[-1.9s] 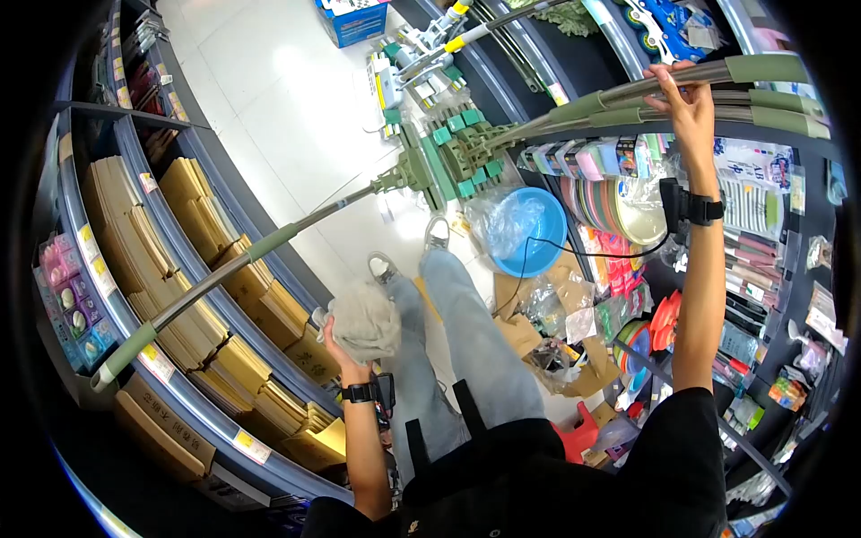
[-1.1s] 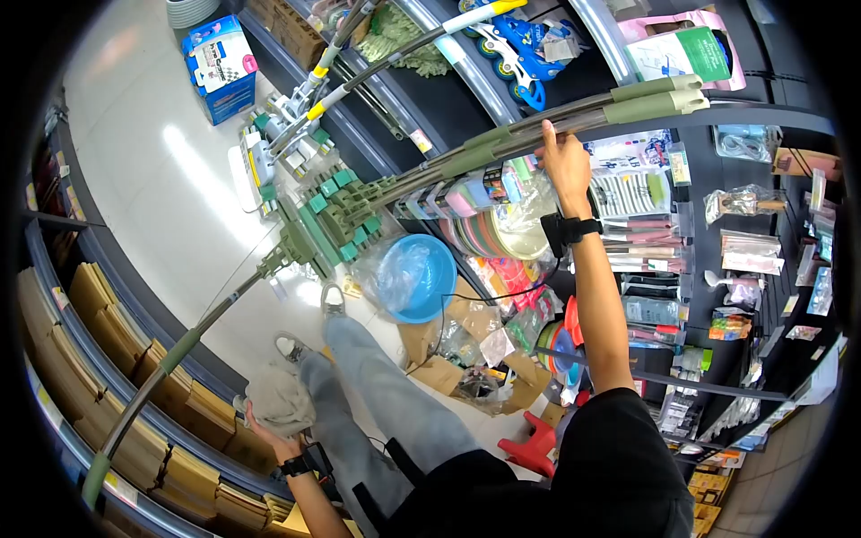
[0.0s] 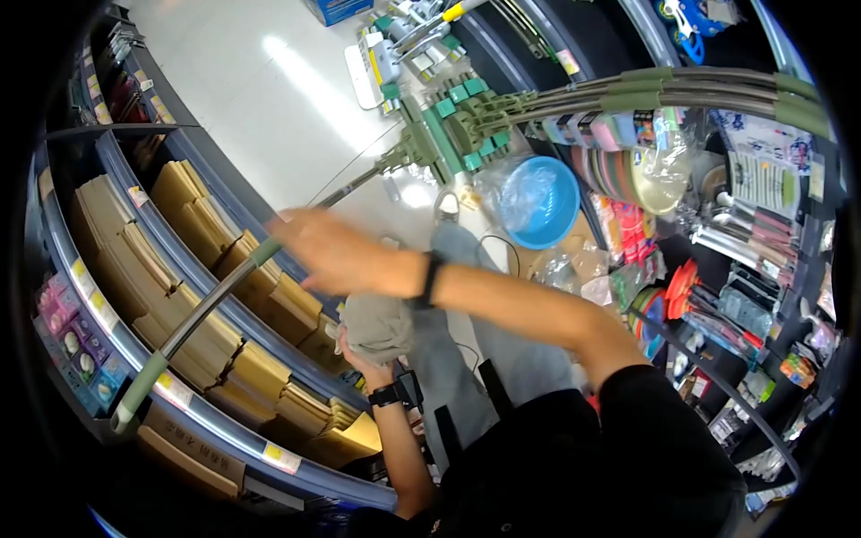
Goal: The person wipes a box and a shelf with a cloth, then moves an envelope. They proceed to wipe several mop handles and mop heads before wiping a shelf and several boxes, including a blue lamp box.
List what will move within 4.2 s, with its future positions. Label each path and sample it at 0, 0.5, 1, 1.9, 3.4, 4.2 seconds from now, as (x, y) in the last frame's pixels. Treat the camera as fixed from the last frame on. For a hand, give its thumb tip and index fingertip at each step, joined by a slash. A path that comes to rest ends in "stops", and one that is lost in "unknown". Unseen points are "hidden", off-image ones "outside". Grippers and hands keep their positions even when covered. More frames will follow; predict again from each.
grey cloth: (378, 327) (369, 353) (381, 307) (406, 262) hidden outside
green-handled mop: (266, 250) (277, 232) (585, 99) (622, 87) hidden hidden
left hand: (341, 327)/(355, 307) (335, 351)/(346, 332) (342, 300)/(359, 280) (362, 247)/(378, 235) unknown
right hand: (313, 277)/(285, 228) (234, 278)/(216, 272) (632, 84)/(643, 64) (678, 85)/(687, 72) unknown

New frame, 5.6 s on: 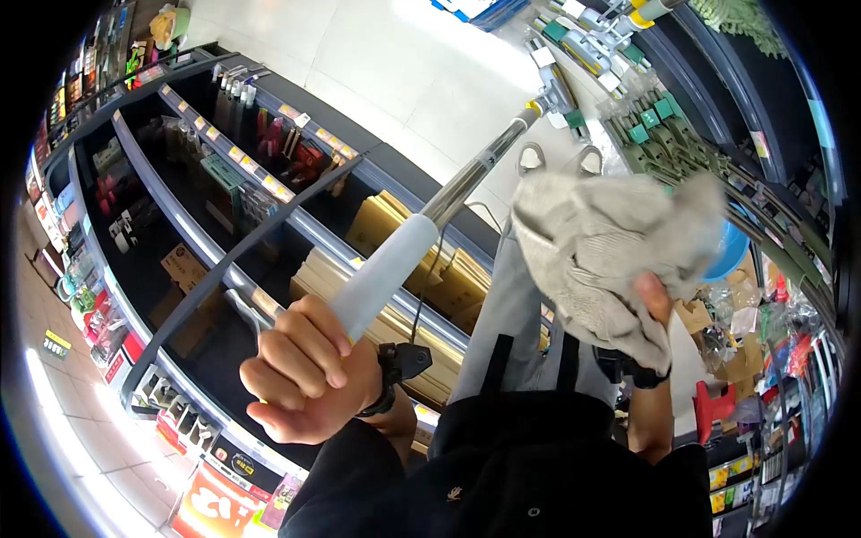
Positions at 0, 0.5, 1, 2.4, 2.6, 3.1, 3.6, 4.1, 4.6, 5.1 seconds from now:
grey cloth: (605, 256) (469, 187) (509, 135) (547, 123) (550, 120) (605, 172) (707, 173) (702, 168) (727, 206) (709, 188)
yellow-tipped grey mop: (457, 191) (422, 193) (426, 175) (503, 167) (501, 166) (656, 127) (750, 88) (723, 69) stops
left hand: (235, 416)/(296, 399) (240, 365)/(279, 375) (233, 343)/(267, 354) (318, 450)/(358, 430) (310, 451)/(360, 430) (716, 536)/(673, 488) unknown
right hand: (584, 326)/(599, 218) (468, 168)/(452, 149) (515, 133)/(508, 102) (551, 124)/(549, 101) (554, 113)/(559, 98) (588, 183)/(598, 149) (692, 196)/(704, 177) (689, 164)/(705, 155) (716, 205)/(728, 199) (703, 187)/(722, 167)

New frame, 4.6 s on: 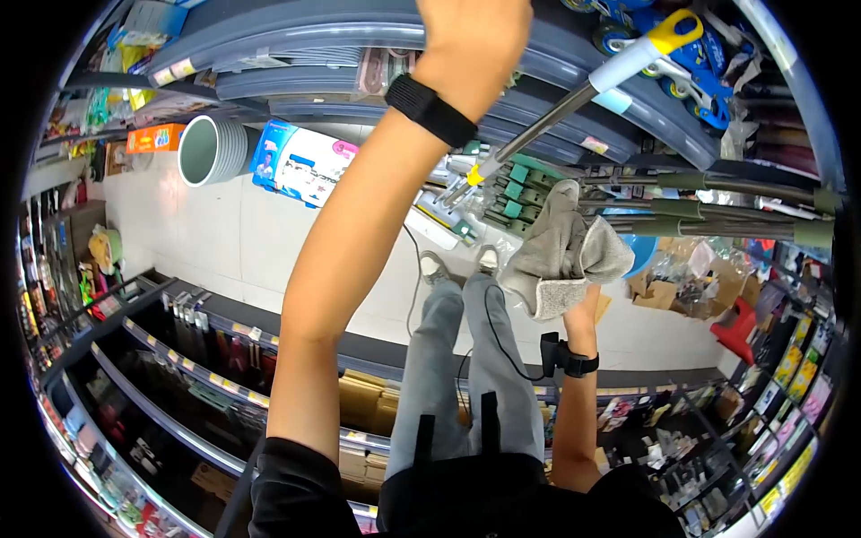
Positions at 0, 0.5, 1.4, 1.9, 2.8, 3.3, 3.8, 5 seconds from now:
grey cloth: (565, 252) (535, 259) (407, 317) (435, 240) (402, 310) (418, 246) (381, 327) (411, 304)
yellow-tipped grey mop: (459, 93) (487, 154) (390, 315) (399, 292) (391, 304) (386, 287) (376, 295) (421, 331)
left hand: outside (499, 59)/(428, 1) (374, 451)/(363, 446) (385, 464)/(366, 456) (372, 458)/(362, 455) (349, 455)/(340, 453) (344, 438)/(338, 437) (362, 470)/(357, 451)
right hand: (551, 263)/(566, 243) (526, 266)/(541, 230) (386, 297)/(379, 284) (431, 225)/(425, 211) (392, 299)/(378, 290) (403, 252)/(398, 230) (370, 297)/(360, 285) (388, 310)/(376, 273)

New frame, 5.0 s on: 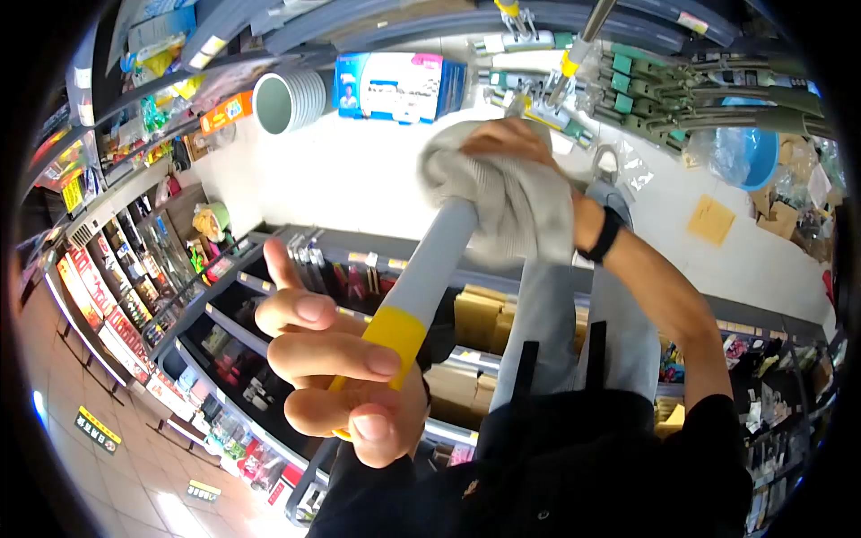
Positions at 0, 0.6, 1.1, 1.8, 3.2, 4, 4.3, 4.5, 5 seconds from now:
grey cloth: (500, 199) (517, 139) (627, 137) (649, 161) (659, 129) (616, 8) (525, 115) (502, 93) outside
yellow-tipped grey mop: (460, 213) (492, 159) outside (507, 74) (498, 225) (502, 258) stops
yellow-tipped grey mop: (509, 8) (509, 8) (509, 8) (509, 8) (509, 8) (509, 8) (509, 8) (509, 8) outside
right hand: (474, 208)/(451, 165) (498, 154)/(489, 120) (626, 146)/(633, 123) (639, 175)/(656, 141) (663, 128)/(733, 113) (611, 43)/(621, 16) (564, 161)/(557, 78) (609, 174)/(572, 89) outside

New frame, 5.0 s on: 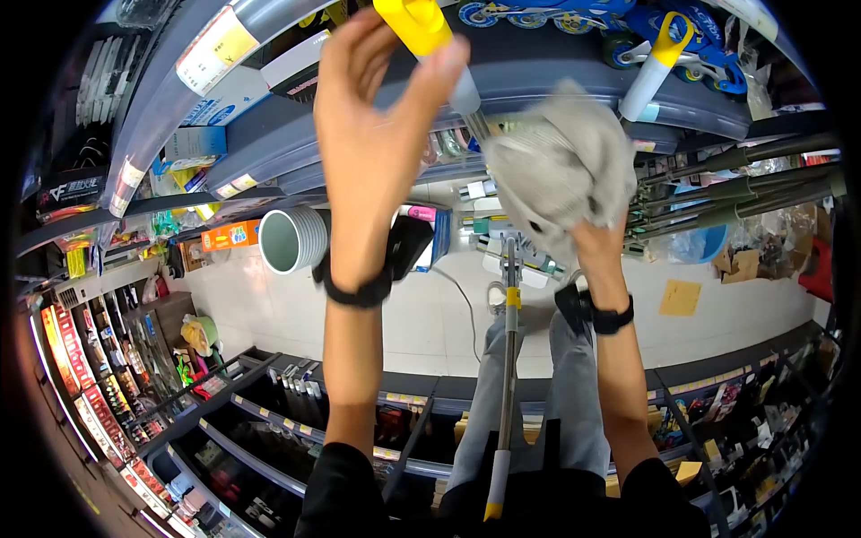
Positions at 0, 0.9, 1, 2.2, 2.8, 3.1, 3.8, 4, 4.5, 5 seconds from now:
grey cloth: (562, 168) (488, 257) (487, 246) (506, 231) (485, 345) (499, 225) (527, 255) (461, 232) (401, 227) (429, 224)
yellow-tipped grey mop: (474, 121) (513, 251) (522, 243) (519, 289) (515, 258) (518, 264) (465, 197) (465, 197) (435, 131) (435, 183)
left hand: (450, 48)/(389, 13) (519, 344)/(480, 336) (508, 358)/(471, 357) (511, 465)/(512, 452) (502, 428)/(491, 429) (492, 404)/(475, 394) (495, 248)/(451, 177) (480, 240)/(443, 188) (371, 205)/(362, 177) (488, 310)/(421, 237)
right hand: (550, 209)/(578, 145) (482, 260)/(492, 227) (483, 253)/(494, 219) (505, 235)/(507, 214) (481, 338)/(472, 312) (489, 234)/(506, 204) (509, 282)/(530, 243) (452, 275)/(464, 211) (348, 44)/(371, 29) (565, 272)/(544, 272)

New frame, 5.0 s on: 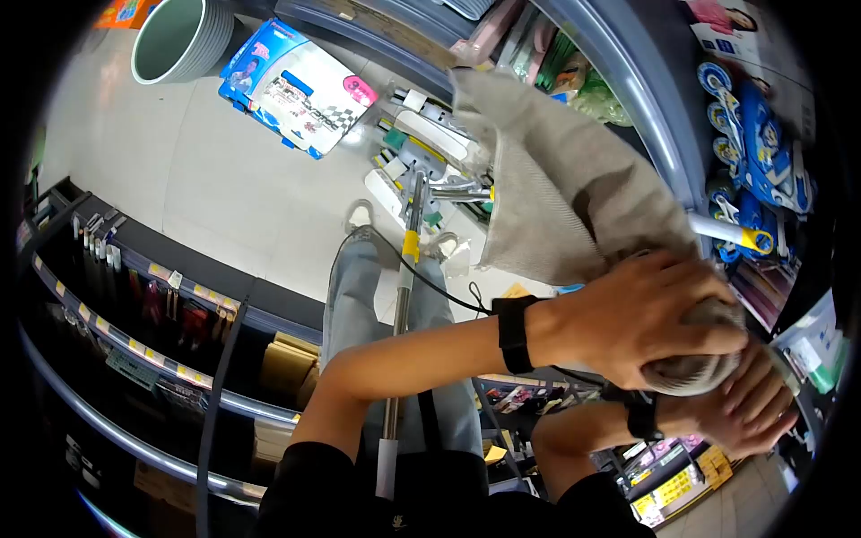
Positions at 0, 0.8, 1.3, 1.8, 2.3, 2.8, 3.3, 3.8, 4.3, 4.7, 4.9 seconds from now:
grey cloth: (585, 202) (490, 184) (486, 196) (506, 201) (323, 325) (362, 409) (309, 378) (318, 369) (282, 375) (303, 366) (329, 369)
yellow-tipped grey mop: (702, 225) (702, 225) (702, 225) (702, 225) (702, 225) (702, 225) (702, 225) (702, 225) (702, 225) (702, 225) (627, 251)
yellow-tipped grey mop: (400, 323) (400, 323) (400, 323) (400, 323) (400, 323) (400, 323) (472, 328) (594, 195) (604, 147) (613, 157) (613, 157)
yellow-tipped grey mop: (640, 178) (557, 249) (548, 256) (569, 256) (630, 131) (621, 146) (621, 146) (599, 158) (616, 125) (617, 140) (617, 140)
left hand: (681, 392)/(741, 340) (474, 147)/(480, 145) (462, 156)/(484, 159) (504, 172)/(516, 169) (310, 310)/(323, 311) (360, 391)/(375, 390) (270, 364)/(295, 345) (281, 363)/(303, 344) (255, 368)/(270, 346) (276, 360)/(294, 335) (303, 362)/(317, 340)
right hand: (783, 427)/(760, 409) (697, 507)/(656, 493) (645, 517)/(612, 501) (679, 501)/(646, 486) (832, 190)/(812, 151) (478, 373)/(488, 320) (472, 351)/(488, 336) (651, 185)/(663, 174) (681, 136)/(681, 131) (674, 225)/(693, 240) (670, 195)/(681, 217)

